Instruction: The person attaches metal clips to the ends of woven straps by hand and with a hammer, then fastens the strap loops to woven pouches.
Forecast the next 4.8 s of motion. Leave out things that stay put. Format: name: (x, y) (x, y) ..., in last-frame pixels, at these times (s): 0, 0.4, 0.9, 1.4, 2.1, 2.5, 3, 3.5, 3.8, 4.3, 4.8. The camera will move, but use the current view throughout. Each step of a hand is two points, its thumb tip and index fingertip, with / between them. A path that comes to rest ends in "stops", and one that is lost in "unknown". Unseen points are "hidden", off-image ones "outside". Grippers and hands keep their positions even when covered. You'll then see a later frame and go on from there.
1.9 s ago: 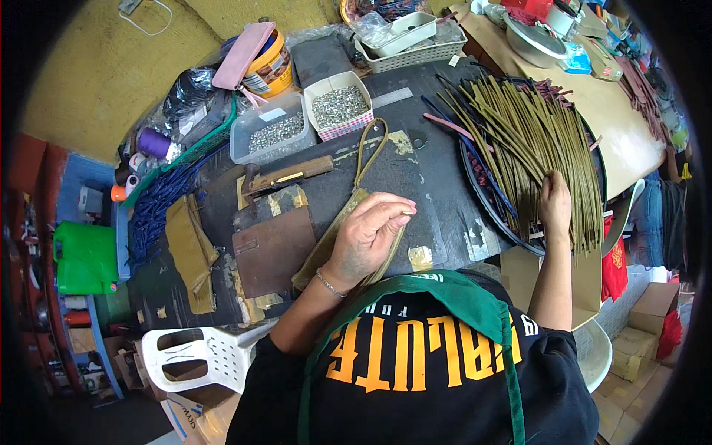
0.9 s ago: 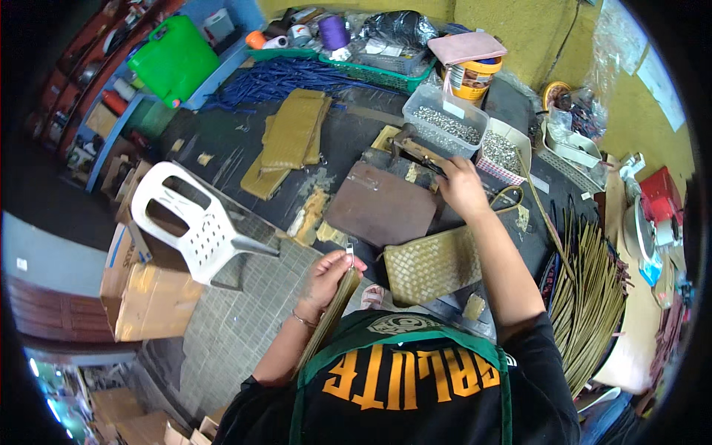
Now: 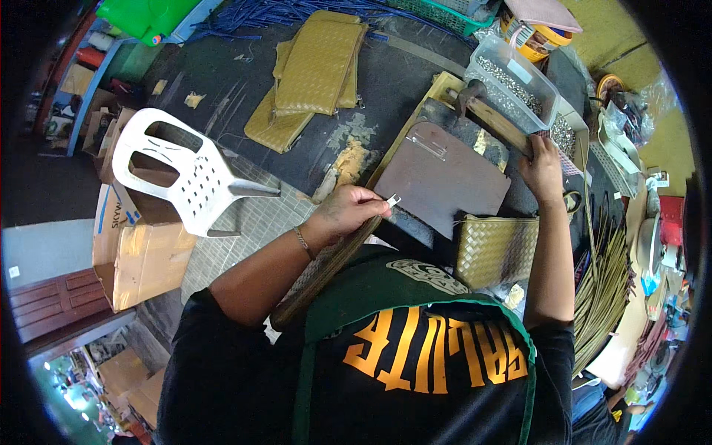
wooden-handled hammer: (497, 120) (547, 135) (456, 209) (451, 201) (453, 198) (459, 190) (442, 198) (515, 130) (511, 126) (515, 132) (515, 132)
olive woven zipper pouch: (325, 271) (331, 271) (335, 275) (336, 273) (336, 271) (336, 270) (335, 270) (331, 290) (402, 354) (516, 384) (501, 364)
left hand: (387, 207)/(388, 212) (388, 204)/(389, 210) (389, 205)/(390, 211) (390, 205)/(390, 210) (391, 204)/(390, 208) (391, 204)/(392, 207) (393, 202)/(394, 205) (386, 228)/(391, 237) (465, 319)/(467, 319) (563, 364)/(560, 362) (563, 345)/(562, 344)
right hand: (526, 156)/(530, 140) (530, 197)/(535, 193) (472, 239)/(491, 221) (465, 231)/(484, 217) (463, 231)/(483, 215) (467, 226)/(484, 214) (462, 226)/(481, 214) (521, 156)/(531, 143) (531, 159)/(542, 146) (580, 328)/(582, 328) (577, 293)/(580, 292)

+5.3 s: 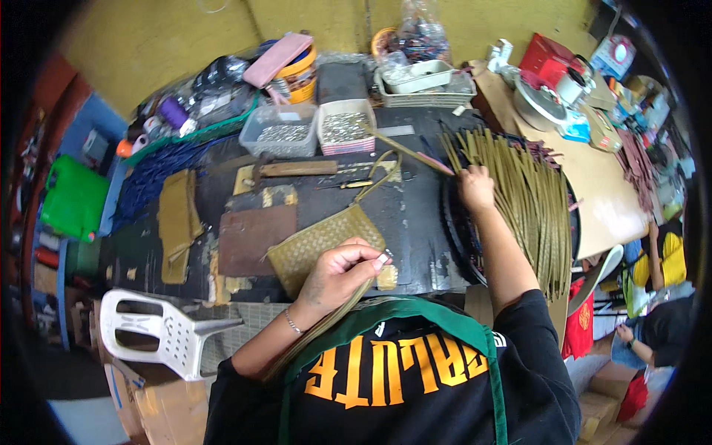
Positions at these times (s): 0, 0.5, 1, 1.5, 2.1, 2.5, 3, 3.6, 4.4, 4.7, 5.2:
olive woven zipper pouch: (323, 325) (371, 293) (376, 290) (355, 303) (319, 314) (314, 311) (371, 303) (364, 296) (362, 297) (380, 300) (373, 295)
olive woven strap: (417, 155) (467, 159) (480, 214) (486, 196) (488, 215) (510, 212) (531, 184) (499, 205) (579, 175) (527, 189) (523, 186)
left hand: (379, 264)/(387, 263) (455, 253)/(460, 251) (455, 254)/(460, 250) (451, 264)/(453, 262) (423, 267)/(421, 274) (422, 267)/(422, 265) (474, 255)/(476, 267) (453, 252)/(455, 265) (444, 238)/(453, 228) (486, 257)/(489, 256) (470, 253)/(472, 259)
right hand: (463, 181)/(464, 178) (500, 234)/(496, 230) (493, 268)/(480, 269) (459, 249)/(453, 238) (533, 184)/(530, 180) (550, 201)/(552, 186) (503, 212)/(513, 193) (504, 201)/(515, 190) (568, 193)/(576, 186) (517, 206)/(524, 199) (515, 214)/(519, 205)

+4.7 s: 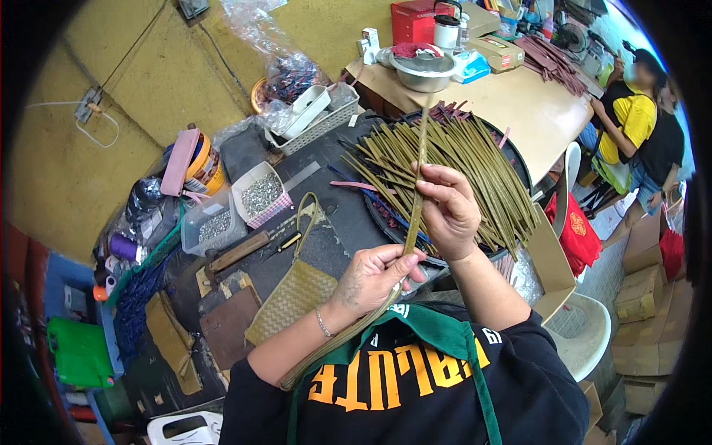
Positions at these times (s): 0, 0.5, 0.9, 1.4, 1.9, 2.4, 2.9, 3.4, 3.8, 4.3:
olive woven zipper pouch: (337, 340) (334, 337) (333, 333) (319, 351) (322, 349) (318, 350) (320, 351) (322, 354) (318, 360) (332, 342)
olive woven strap: (421, 172) (421, 167) (418, 163) (444, 161) (447, 162) (451, 166) (448, 172) (448, 172) (445, 181) (433, 190)
left hand: (415, 257)/(422, 251) (404, 257)/(412, 259) (403, 256)/(410, 261) (399, 286)/(406, 288) (399, 284)/(406, 287) (395, 281)/(403, 285) (395, 283)/(404, 285) (396, 284)/(405, 288) (388, 281)/(395, 268) (388, 273)/(396, 261)
right hand: (422, 192)/(421, 184) (426, 199)/(423, 190) (422, 190)/(426, 178) (454, 150)/(466, 133) (455, 150)/(465, 134) (456, 153)/(472, 131) (454, 154)/(470, 132) (455, 157)/(471, 133) (462, 158)/(476, 137) (448, 158)/(458, 147)

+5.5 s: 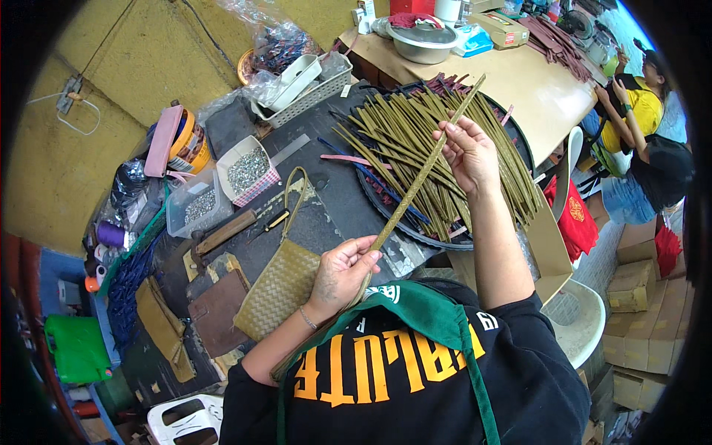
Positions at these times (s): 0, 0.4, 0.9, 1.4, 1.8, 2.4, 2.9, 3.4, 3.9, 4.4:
olive woven zipper pouch: (315, 336) (319, 329) (339, 300) (343, 297) (338, 301) (327, 327) (327, 327) (326, 328) (322, 338) (324, 339)
olive woven strap: (432, 159) (436, 155) (433, 163) (435, 163) (428, 172) (433, 198) (431, 225) (419, 217) (404, 207) (405, 203)
left hand: (377, 255)/(377, 238) (377, 252)/(378, 241) (344, 243)/(350, 244) (342, 240)/(350, 241) (341, 244)/(348, 245) (347, 238)/(359, 234) (347, 239)/(359, 235) (367, 265)/(362, 259) (376, 265)/(380, 269) (377, 267)/(380, 266)

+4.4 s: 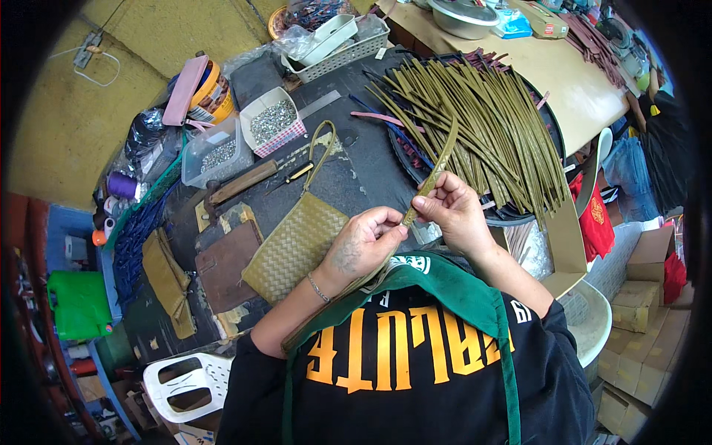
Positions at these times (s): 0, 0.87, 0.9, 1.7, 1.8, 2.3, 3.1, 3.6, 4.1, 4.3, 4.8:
olive woven zipper pouch: (337, 301) hidden hidden (282, 372) (283, 368) (289, 346) (300, 308) (304, 322) (298, 332) (283, 357) (275, 367)
olive woven strap: (439, 165) (454, 139) (457, 136) (373, 211) (357, 215) (308, 197) (323, 152) (361, 146) (363, 155) (375, 169) (464, 159)
small metal rivet: hidden hidden hidden hidden hidden hidden (359, 175) (363, 192) (360, 204) hidden hidden
left hand: (402, 229)/(405, 229) (396, 256)/(393, 254) (396, 256)/(393, 254) (343, 282)/(345, 275) (335, 278)/(340, 274) (304, 250)/(311, 250) (325, 192)/(325, 191) (355, 200)/(350, 191) (356, 219)/(348, 215) (399, 250)/(389, 244) (400, 282)/(395, 272)
right hand: (417, 200)/(421, 191) (464, 100)/(458, 105) (466, 98)/(460, 104) (343, 110)/(343, 99) (302, 112)/(303, 107) (288, 132)/(291, 125) (360, 171)/(354, 166) (373, 196)/(369, 190) (371, 208)/(359, 187) (369, 177)/(362, 155) (391, 113)/(387, 111)

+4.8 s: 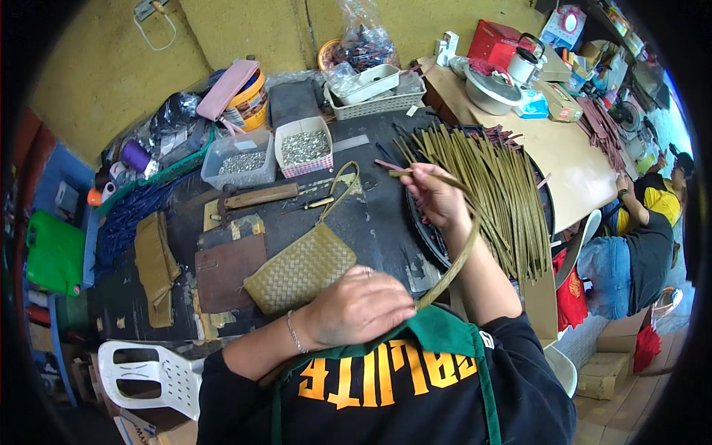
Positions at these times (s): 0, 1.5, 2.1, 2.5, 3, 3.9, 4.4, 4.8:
olive woven zipper pouch: (278, 373) (292, 355) (281, 360) (257, 372) (253, 370) (247, 367) (241, 352) (243, 354)
olive woven strap: (475, 222) (464, 304) (455, 307) (433, 283) (387, 238) (402, 277) (384, 254) (401, 271)
left hand: (409, 313)/(407, 304) (368, 281)/(374, 267) (368, 278)/(369, 266) (324, 294)/(319, 277) (303, 272)/(297, 257) (312, 294)/(309, 277) (303, 283)/(300, 270) (307, 289)/(308, 274)
right hand: (419, 170)/(415, 167) (391, 284)/(398, 268) (392, 289)/(388, 265) (286, 160)/(285, 156) (258, 167)/(260, 170) (264, 162)/(265, 162) (261, 166)/(265, 168) (254, 152)/(253, 150)

